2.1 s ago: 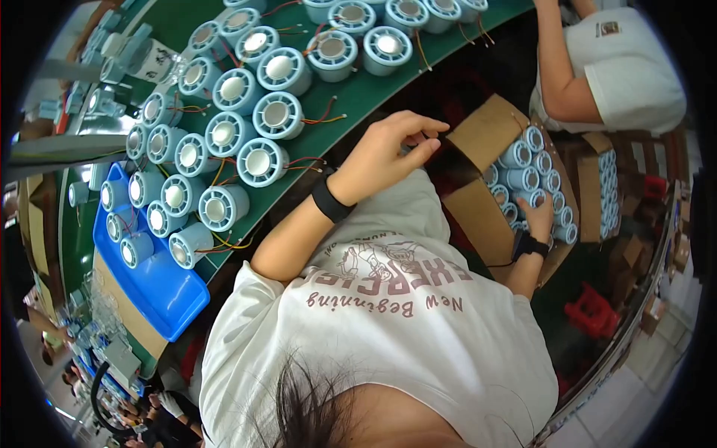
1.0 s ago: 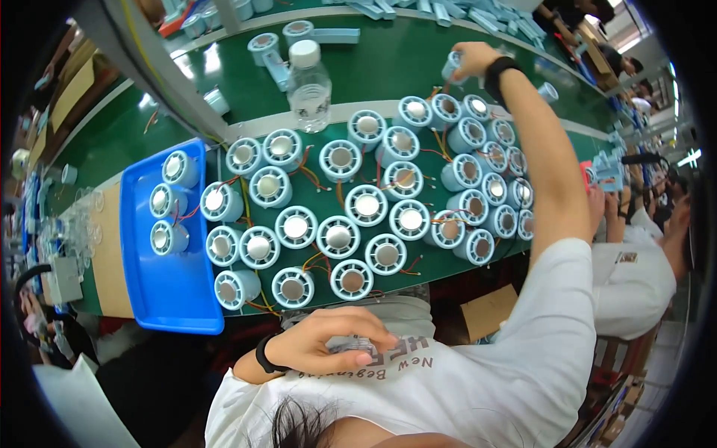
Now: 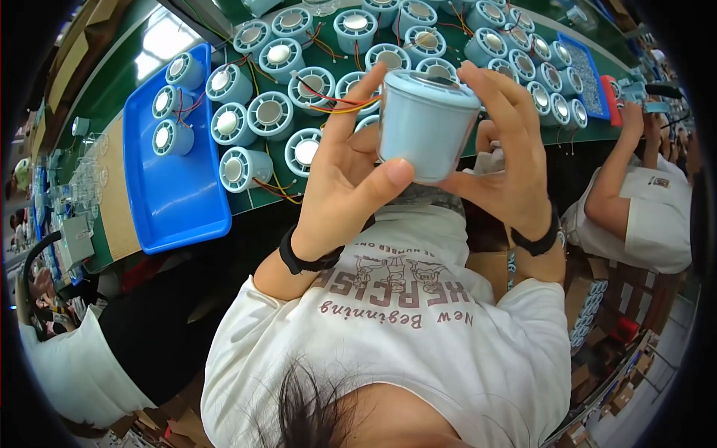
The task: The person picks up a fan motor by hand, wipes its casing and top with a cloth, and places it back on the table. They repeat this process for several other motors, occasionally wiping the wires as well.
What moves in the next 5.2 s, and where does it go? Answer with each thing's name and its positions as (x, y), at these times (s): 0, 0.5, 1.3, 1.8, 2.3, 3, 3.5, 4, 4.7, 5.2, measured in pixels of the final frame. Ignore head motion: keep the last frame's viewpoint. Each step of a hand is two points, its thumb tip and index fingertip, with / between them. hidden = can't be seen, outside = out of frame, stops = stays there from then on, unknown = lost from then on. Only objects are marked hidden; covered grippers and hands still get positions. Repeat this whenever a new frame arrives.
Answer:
light blue fan motor: (426, 125) (433, 141) (435, 156) (513, 231) (530, 312) hidden hidden hidden hidden hidden
light blue fan motor: hidden hidden hidden hidden hidden hidden outside outside (349, 126) (385, 214)
small white cloth: (488, 162) (484, 169) (484, 178) (526, 263) (514, 326) (626, 244) hidden hidden hidden hidden
left hand: (409, 169)/(376, 76) (410, 180)/(390, 78) (437, 194)/(429, 125) (474, 217)/(520, 197) (480, 232)/(514, 197) (469, 254)/(500, 234) (411, 230)/(432, 207) (389, 180)/(386, 108) (311, 139)/(319, 63) (369, 150)/(414, 117)
right hand: (434, 170)/(449, 80) (437, 179)/(456, 105) (405, 236)/(464, 92) (486, 259)/(522, 210) (521, 312)/(537, 308) (630, 208)/(655, 194) outside outside outside outside

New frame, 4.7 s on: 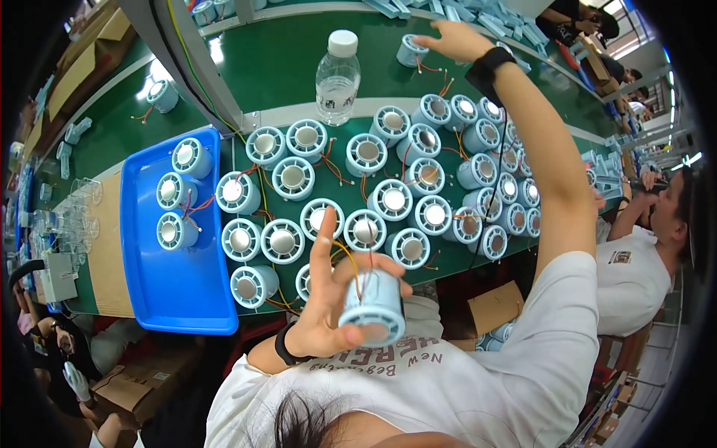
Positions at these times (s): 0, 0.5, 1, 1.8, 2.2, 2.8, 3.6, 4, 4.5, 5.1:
light blue fan motor: (372, 307) (388, 356) (398, 353) (414, 349) (409, 343) (412, 349) (448, 354) (438, 379) (445, 381) (461, 341)
light blue fan motor: (412, 50) (429, 38) (483, 270) (455, 335) (458, 335) (453, 340) (476, 362) (474, 409) (518, 373) (496, 391)
small white cloth: hidden hidden hidden hidden hidden hidden (498, 372) (496, 380) (493, 389) (507, 386)
left hand: (355, 339)/(338, 214) (386, 327)/(411, 266) (421, 338)/(394, 255) (436, 369)/(450, 297) (431, 368)/(443, 299) (427, 365)/(452, 322) (449, 373)/(478, 334) (463, 372)/(457, 370) (467, 374)/(451, 376) (473, 320)/(470, 326)
right hand: (413, 43)/(434, 32) (423, 43)/(440, 32) (489, 287)/(472, 230) (459, 352)/(483, 315) (448, 341)/(461, 289) (510, 365)/(445, 294) (478, 383)/(485, 341) (477, 436)/(487, 388) (520, 400)/(527, 364) (488, 385)/(503, 391)

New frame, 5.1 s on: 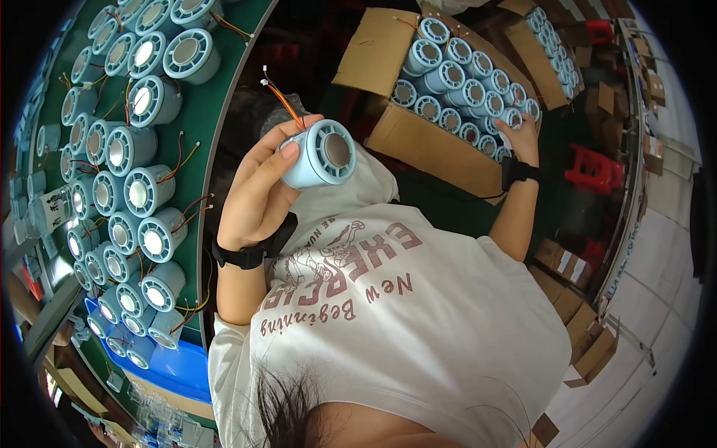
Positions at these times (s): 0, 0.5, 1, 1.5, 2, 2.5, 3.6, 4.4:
light blue fan motor: (318, 155) (308, 141) (273, 183) (348, 169) (522, 133) (509, 123) hidden hidden
small white cloth: (488, 124) (506, 106) (328, 162) (406, 154) hidden hidden hidden hidden
left hand: (279, 129)/(317, 122) (239, 118)/(335, 113) (193, 190)/(290, 146) (270, 164)/(328, 150) (291, 164)/(323, 148) (302, 166)/(332, 152) (254, 193)/(276, 171) (255, 197)/(269, 170)
right hand: (496, 120)/(520, 112) (493, 88)/(503, 69) (304, 236)/(276, 104) (370, 200)/(345, 106) (515, 141)/(528, 124) (497, 127)/(526, 106) unknown

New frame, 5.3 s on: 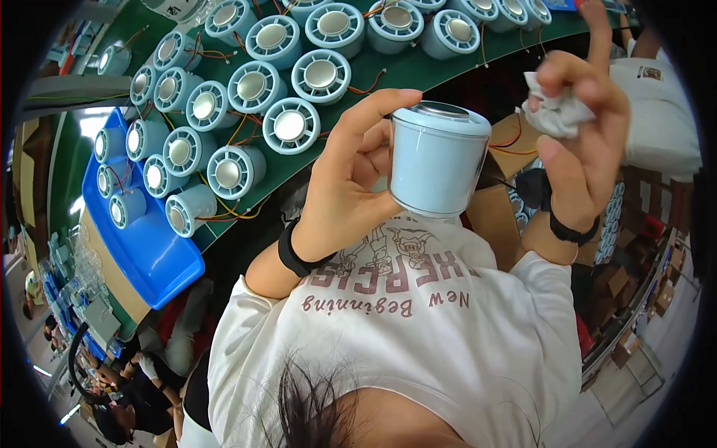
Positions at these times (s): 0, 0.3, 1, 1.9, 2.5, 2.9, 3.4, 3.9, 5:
light blue fan motor: (437, 159) (416, 141) (428, 102) (429, 93) (445, 84) (437, 82) (446, 85) (433, 88) (211, 56)
small white cloth: (556, 110) (575, 139) (451, 123) (448, 117) (468, 120) (453, 105) (481, 118) (515, 136) hidden
left hand: (427, 192)/(408, 93) (422, 200)/(384, 89) (445, 101)/(437, 79) (439, 84)/(450, 93) (450, 69)/(456, 64) (454, 69)/(454, 63) (466, 77)/(457, 65) (466, 111)/(455, 82) (176, 246)/(135, 261)
right hand: (558, 163)/(554, 42) (579, 134)/(633, 132) (444, 133)/(455, 119) (437, 112)/(438, 93) (459, 118)/(462, 106) (455, 98)/(461, 77) (462, 103)/(475, 88) (519, 116)/(514, 86) (239, 46)/(189, 48)

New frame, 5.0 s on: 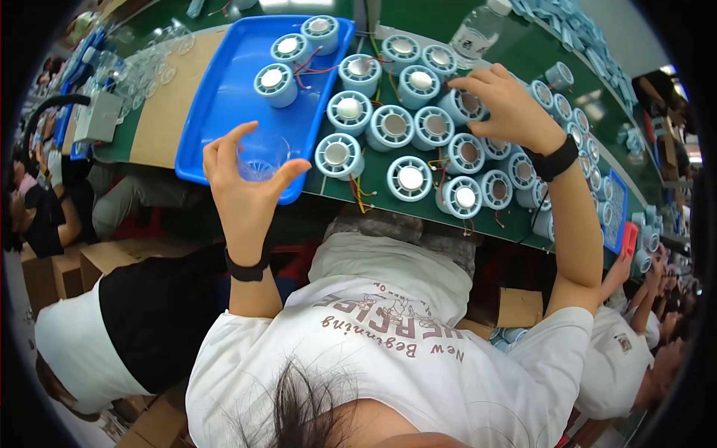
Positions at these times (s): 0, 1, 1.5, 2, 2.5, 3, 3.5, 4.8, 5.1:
light blue fan motor: (559, 76) (588, 107) (584, 69) (480, 234) (484, 235) (511, 216) (606, 150) hidden hidden
light blue fan motor: (192, 9) (192, 9) (192, 9) (192, 9) (192, 9) (192, 9) (192, 9) (192, 9) (453, 25)
clear plastic cover: (261, 156) (253, 141) stops
left hand: (309, 165)/(257, 127) (265, 154)/(261, 131) (350, 197)/(345, 163) (450, 277)/(438, 177) (455, 267)/(459, 191) (445, 230)/(471, 230) (393, 201)/(396, 196) (322, 176)/(329, 168) (326, 173)/(334, 168)
right hand: (475, 118)/(458, 81) (584, 118)/(583, 91) (593, 99)/(586, 57) (488, 272)/(480, 174) (547, 230)/(491, 174) (505, 237)/(517, 157) (603, 163)/(605, 132) (449, 19)/outside (458, 33)/(454, 12)

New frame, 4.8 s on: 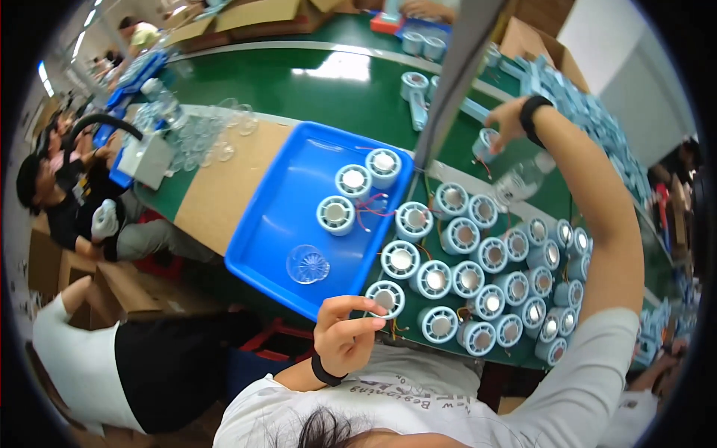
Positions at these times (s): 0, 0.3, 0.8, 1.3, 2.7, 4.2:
light blue fan motor: (486, 144) (502, 153) (584, 144) (523, 392) (514, 391) (526, 375)
small white cloth: hidden hidden hidden hidden (569, 373) (521, 394)
left hand: (373, 320)/(384, 323) (377, 319)/(387, 323) (399, 345)/(412, 348) (484, 388)/(510, 370) (508, 396)/(522, 347) (538, 377)/(536, 375)
right hand: (497, 156)/(492, 125) (502, 169)/(499, 141) (557, 123)/(559, 90) (526, 368)/(523, 347) (540, 397)/(568, 346) (520, 387)/(525, 377)

